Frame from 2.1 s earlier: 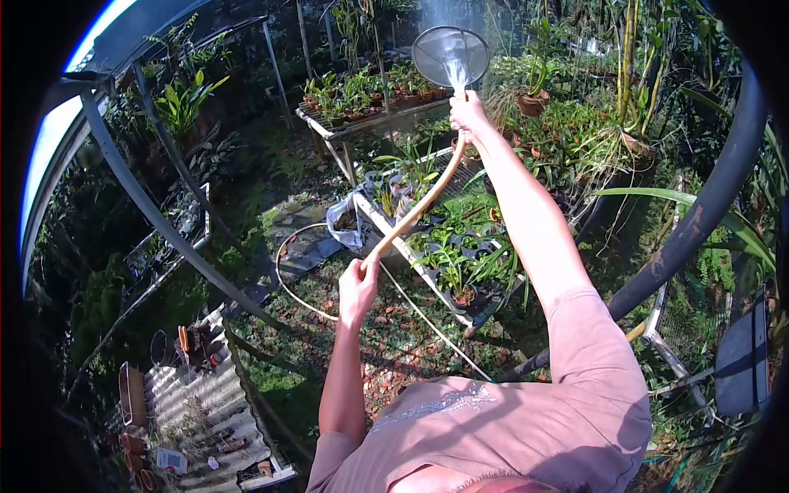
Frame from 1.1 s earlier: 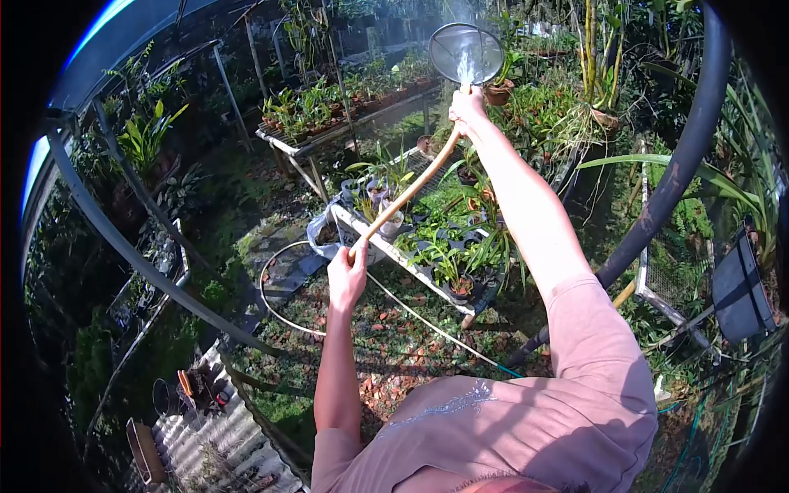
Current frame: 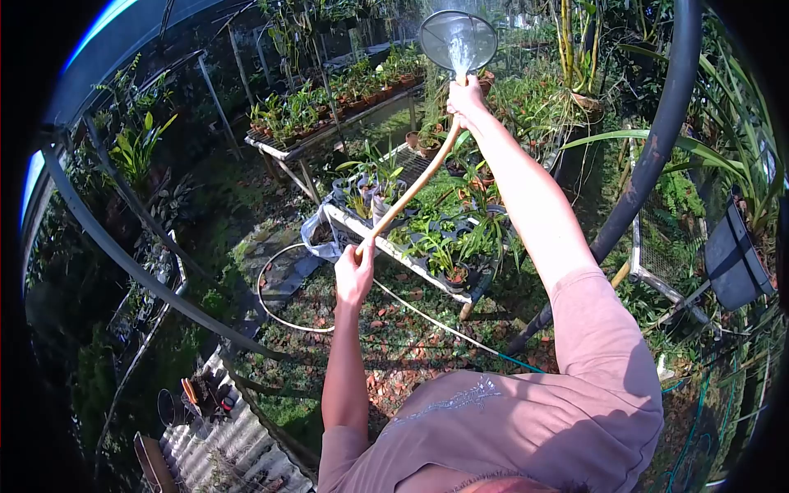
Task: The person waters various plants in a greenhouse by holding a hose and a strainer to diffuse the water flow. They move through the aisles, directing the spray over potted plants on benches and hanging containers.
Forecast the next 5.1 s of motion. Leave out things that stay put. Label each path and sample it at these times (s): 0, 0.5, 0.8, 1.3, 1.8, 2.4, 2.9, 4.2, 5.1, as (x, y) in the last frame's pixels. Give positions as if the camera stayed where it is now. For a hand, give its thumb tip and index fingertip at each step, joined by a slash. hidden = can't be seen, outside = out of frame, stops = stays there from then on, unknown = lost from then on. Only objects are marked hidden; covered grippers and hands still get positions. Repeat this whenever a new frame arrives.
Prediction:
round metal mesh strainer: (457, 42) (499, 66) (523, 67) (526, 88) (493, 138) (473, 197) (423, 239) (478, 249) (560, 246)
yellow garden hose: (417, 186) (445, 199) (460, 197) (484, 201) (467, 253) (428, 311) (404, 359) (431, 365) (487, 354)
left hand: (372, 241)/(363, 259) (396, 250)/(384, 268) (413, 243)/(402, 260) (435, 238)/(421, 253) (427, 296)/(418, 309) (388, 353)/(380, 367) (359, 396)/(358, 408) (379, 400)/(376, 409) (425, 383)/(415, 395)
right hand: (451, 84)/(457, 81) (489, 103)/(492, 100) (508, 102)/(513, 101) (517, 120)/(522, 118) (488, 172)/(491, 170) (462, 231)/(467, 228) (427, 273)/(430, 270) (470, 284)/(474, 282) (543, 282)/(547, 281)

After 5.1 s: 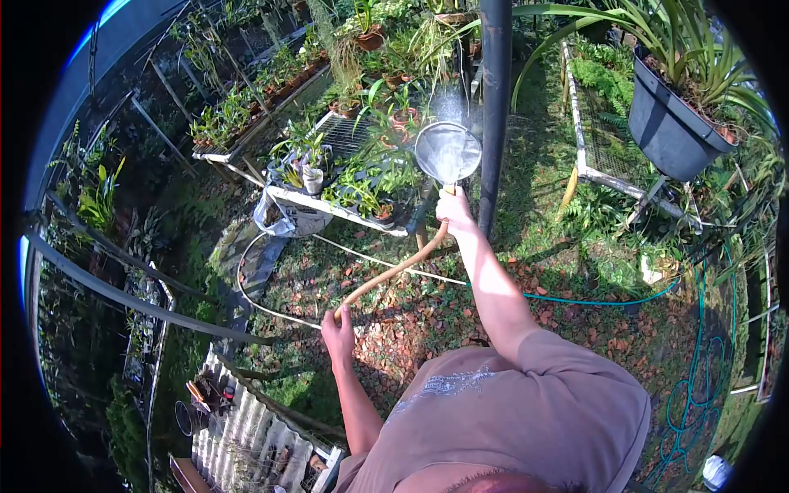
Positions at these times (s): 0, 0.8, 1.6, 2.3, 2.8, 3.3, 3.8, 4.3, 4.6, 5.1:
round metal mesh strainer: (448, 152) (440, 106) (441, 70) (365, 28) (342, 28) (357, 4) (370, 3) (340, 5) (333, 4) outside
yellow garden hose: (397, 269) (405, 249) (394, 221) (340, 181) (313, 169) (313, 123) (317, 110) (298, 112) (293, 111) (296, 104)
left hand: (344, 306)/(343, 321) (359, 300)/(358, 314) (349, 274)/(349, 288) (308, 255)/(314, 274) (275, 225)/(277, 242) (274, 174)/(274, 192) (277, 149)/(274, 167) (257, 145)/(255, 158) (253, 144)/(250, 158) (256, 137)/(253, 150)
right hand: (440, 190)/(445, 188) (436, 150)/(443, 146) (430, 119)/(437, 115) (364, 66)/(368, 68) (342, 66)/(350, 58) (364, 25)/(355, 38) (373, 18)/(364, 33) (352, 22)/(346, 31) (344, 21)/(339, 28) (354, 15)/(350, 22)

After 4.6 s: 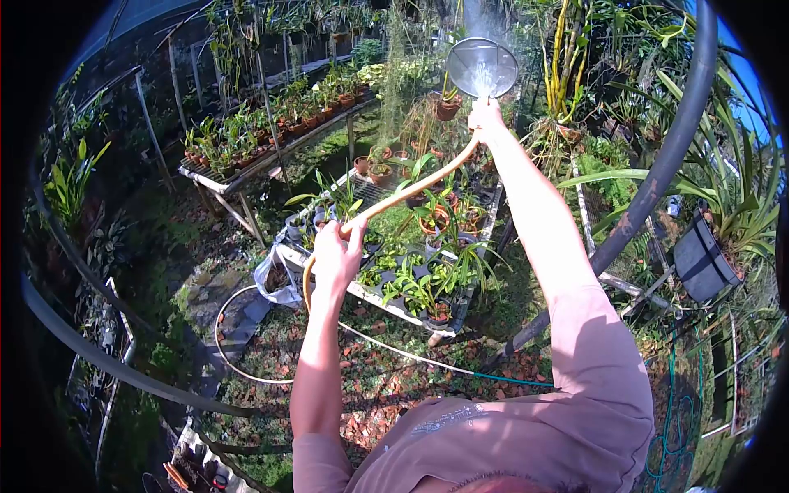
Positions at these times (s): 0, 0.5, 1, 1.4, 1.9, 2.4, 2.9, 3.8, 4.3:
round metal mesh strainer: (482, 68) (502, 68) (504, 73) (476, 75) (447, 62) (430, 47) (426, 55) (404, 36) (462, 89)
yellow garden hose: (414, 189) (420, 179) (422, 177) (400, 178) (377, 162) (351, 161) (346, 167) (359, 175) (409, 227)
left hand: (363, 222)/(344, 238) (369, 212)/(350, 227) (372, 207)/(353, 221) (349, 198)/(331, 212) (324, 179)/(304, 195) (297, 192)/(280, 211) (295, 199)/(278, 216) (310, 208)/(288, 228) (364, 266)/(340, 283)
right hand: (486, 95)/(477, 99) (497, 93)/(494, 99) (493, 98)/(493, 101) (479, 100)/(471, 109) (440, 94)/(445, 93) (411, 83)/(423, 74) (409, 87)/(420, 83) (411, 76)/(414, 70) (457, 123)/(459, 122)

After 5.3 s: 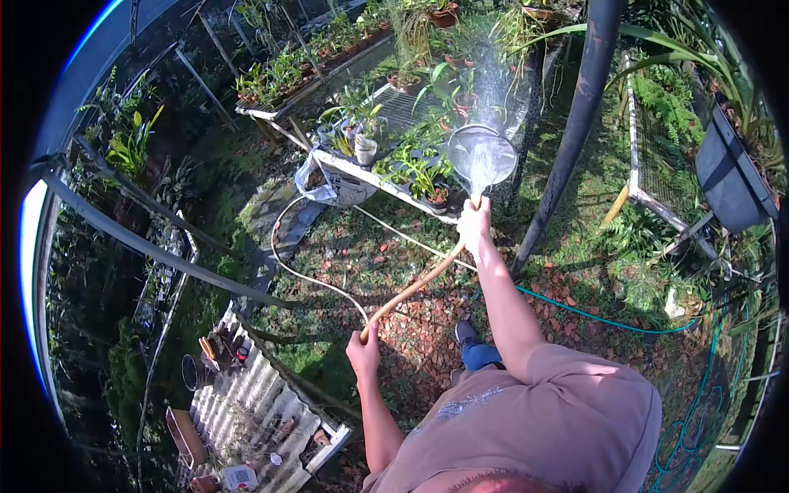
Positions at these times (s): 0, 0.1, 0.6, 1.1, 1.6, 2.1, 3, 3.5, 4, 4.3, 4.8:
round metal mesh strainer: (481, 157) (495, 162) (554, 186) (632, 194) (650, 158) (677, 148) (666, 166) (674, 201) (700, 239) (721, 248) (728, 247)
yellow garden hose: (417, 286) (428, 294) (507, 329) (597, 323) (623, 303) (646, 300) (636, 305) (627, 330) (656, 341) (680, 335) (695, 336)
left hand: (373, 323)/(368, 340) (381, 332)/(375, 349) (459, 354)/(441, 367) (566, 368)/(547, 384) (606, 356)/(584, 369) (621, 353)/(601, 368) (618, 360)/(592, 370) (599, 371)/(575, 381) (635, 373)/(614, 386) (666, 364)/(649, 376) (679, 368)/(665, 378)
right hand: (467, 199)/(472, 196) (478, 208)/(484, 207) (552, 239)/(555, 236) (623, 234)/(623, 232) (644, 197)/(645, 194) (668, 194)/(669, 193) (658, 203)/(659, 201) (663, 238)/(665, 236) (691, 264)/(688, 278) (706, 273)/(706, 272) (716, 275)/(715, 273)

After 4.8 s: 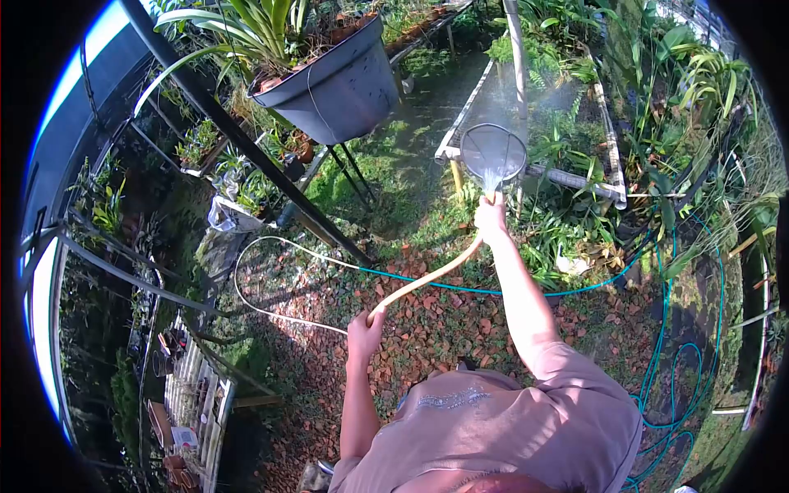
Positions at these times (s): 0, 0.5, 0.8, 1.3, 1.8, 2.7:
round metal mesh strainer: (493, 153) (447, 148) (455, 162) (467, 126) (470, 49) (414, 5)
yellow garden hose: (432, 276) (411, 295) (417, 320) (451, 320) (496, 332) (472, 396)
left hand: (381, 312)/(373, 324) (369, 339)/(363, 354) (373, 363)/(369, 376) (416, 380)/(410, 394) (463, 441)/(459, 448) outside/(467, 491)
right hand: (481, 195)/(485, 193) (445, 196)/(450, 192) (455, 214)/(460, 211) (475, 182)/(478, 181) (485, 114)/(488, 117) (421, 90)/(420, 103)

